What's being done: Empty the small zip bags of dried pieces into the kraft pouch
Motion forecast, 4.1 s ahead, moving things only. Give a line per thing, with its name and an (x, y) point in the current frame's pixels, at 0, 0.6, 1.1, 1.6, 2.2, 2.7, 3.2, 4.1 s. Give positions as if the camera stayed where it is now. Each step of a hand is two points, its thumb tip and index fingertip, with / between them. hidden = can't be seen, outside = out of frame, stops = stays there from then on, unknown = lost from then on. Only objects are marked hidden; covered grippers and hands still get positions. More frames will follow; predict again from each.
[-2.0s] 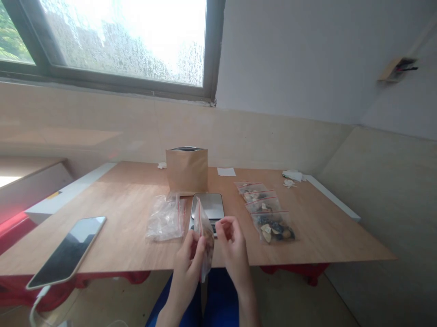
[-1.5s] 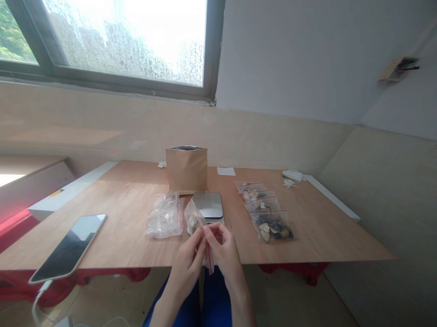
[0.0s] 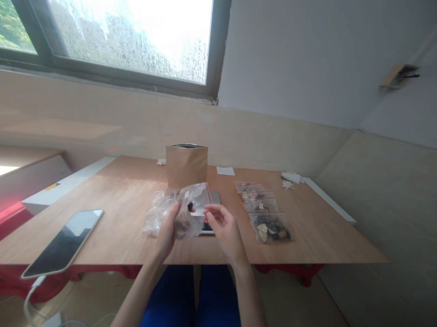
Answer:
clear zip bag with red seal: (192, 211) (186, 199) (184, 202) (185, 202) hidden hidden (181, 197) (180, 199)
brown kraft pouch: (187, 167) (187, 167) (187, 167) (187, 167) (187, 167) (187, 167) (187, 167) (178, 170)
handful of dried pieces: hidden hidden hidden (183, 201) (193, 177) (189, 136) hidden hidden
right hand: (208, 212)/(205, 208) (174, 201)/(176, 199) (174, 207)/(174, 208) (180, 201)/(176, 199) (193, 171)/(193, 170) (187, 135)/(184, 130) (178, 146)/(176, 147) (174, 160)/(172, 156)

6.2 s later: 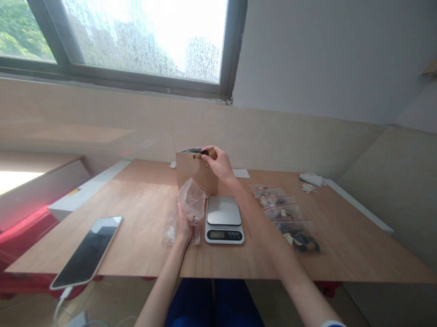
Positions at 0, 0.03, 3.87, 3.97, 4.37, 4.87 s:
clear zip bag with red seal: (192, 201) (192, 201) hidden (204, 208) (204, 210) (225, 222)
right hand: (203, 156)/(201, 153) (203, 152)/(201, 148) (213, 155)/(202, 149) (213, 156)/(201, 149) (216, 157)/(211, 154) (243, 200)/(235, 204)

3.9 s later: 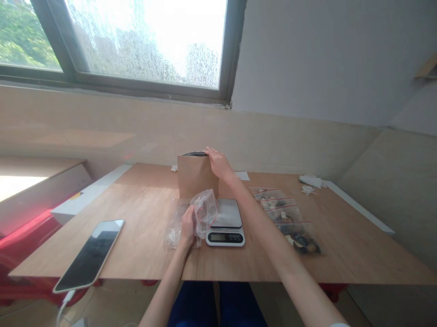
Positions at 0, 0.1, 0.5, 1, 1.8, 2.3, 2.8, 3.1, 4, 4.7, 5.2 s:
clear zip bag with red seal: hidden (204, 211) (205, 212) (229, 225) (203, 223) (187, 227) (180, 221) stops
clear zip bag with red seal: (300, 239) (300, 239) (300, 239) (300, 239) (300, 239) (300, 239) (296, 238) (298, 237) (226, 248) (239, 231) (223, 239)
smartphone with charging cable: (92, 254) (92, 254) (92, 254) (92, 254) (92, 254) (92, 254) (92, 252) (93, 252) (93, 258) (98, 260) (101, 261)
right hand: (213, 158)/(202, 152) (213, 159)/(201, 152) (216, 160)/(210, 157) (242, 202)/(235, 206) (230, 235)/(225, 230) (278, 242)/(284, 233) (282, 246)/(281, 238) (282, 243)/(281, 237) (244, 234)/(243, 236) (256, 224)/(256, 224) (240, 228)/(239, 229)

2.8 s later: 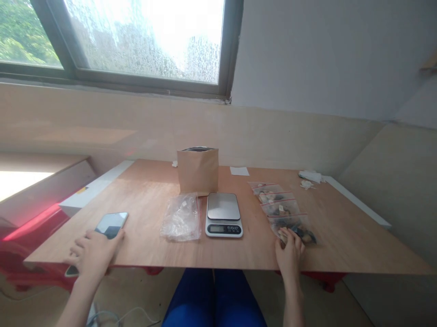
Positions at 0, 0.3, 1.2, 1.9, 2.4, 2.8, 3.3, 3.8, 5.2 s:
clear zip bag with red seal: (293, 230) (294, 229) (222, 236) (236, 221) (220, 227) (212, 247) (208, 215) (219, 217) (202, 201)
smartphone with charging cable: (99, 242) (101, 242) (101, 246) (105, 249) (107, 252) stops
left hand: (119, 226)/(89, 237) (120, 228)/(95, 235) (218, 251)/(214, 225) unknown
right hand: (279, 238)/(279, 231) (280, 235)/(279, 230) (241, 225)/(240, 227) (253, 216)/(253, 217) (238, 220)/(237, 221) (228, 219)/(232, 214) (210, 229)/(210, 226) (238, 219)/(241, 226) unknown

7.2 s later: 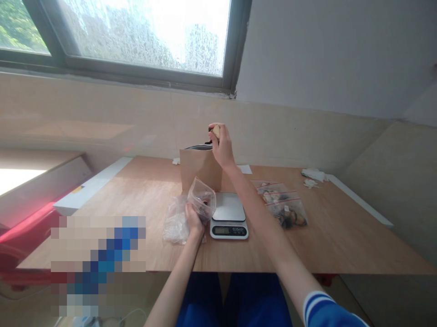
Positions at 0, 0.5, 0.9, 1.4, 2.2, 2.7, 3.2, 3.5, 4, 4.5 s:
clear zip bag with red seal: (202, 200) (202, 199) (202, 199) (202, 200) (199, 201) (202, 200) (210, 198) (216, 193) stops
handful of dried pieces: (214, 133) (208, 140) (205, 142) (200, 149) hidden hidden hidden hidden hidden hidden
left hand: (192, 201)/(198, 202) (192, 200)/(198, 202) (192, 201)/(197, 202) (192, 199)/(198, 200) (193, 200)/(195, 202) (192, 199)/(198, 199) (196, 199)/(201, 196) (201, 200)/(205, 195) (202, 197)/(200, 195) (207, 200)/(202, 191)
right hand: (211, 131)/(209, 129) (207, 141)/(203, 141) (202, 143)/(202, 145) (196, 154)/(198, 152) (201, 145)/(199, 148) unknown

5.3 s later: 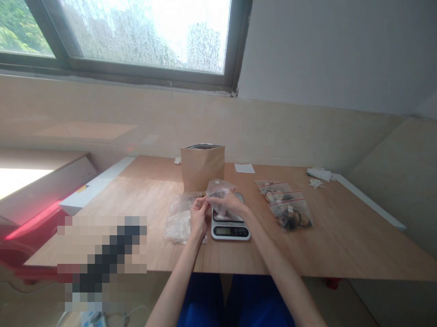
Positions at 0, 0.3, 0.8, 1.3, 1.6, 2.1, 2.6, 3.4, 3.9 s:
clear zip bag with red seal: (219, 196) (216, 193) (212, 195) (212, 196) (208, 194) (207, 197) (208, 200) (238, 207) (234, 211)
handful of dried pieces: (218, 194) (220, 192) (223, 188) (209, 138) (207, 143) (198, 146) hidden hidden hidden
left hand: (209, 200)/(206, 201) (207, 199)/(204, 201) (201, 199)/(201, 204) (200, 201)/(202, 205) (198, 201)/(201, 204) (197, 201)/(198, 207) (198, 202)/(199, 208) (220, 213)/(216, 213) (220, 205)/(218, 211)
right hand: (209, 199)/(211, 194) (209, 194)/(211, 190) (216, 189)/(215, 185) (208, 141)/(204, 137) (202, 145)/(202, 141) (190, 146)/(196, 144) (187, 142)/(198, 146) (258, 184)/(258, 180) (263, 193)/(260, 190)

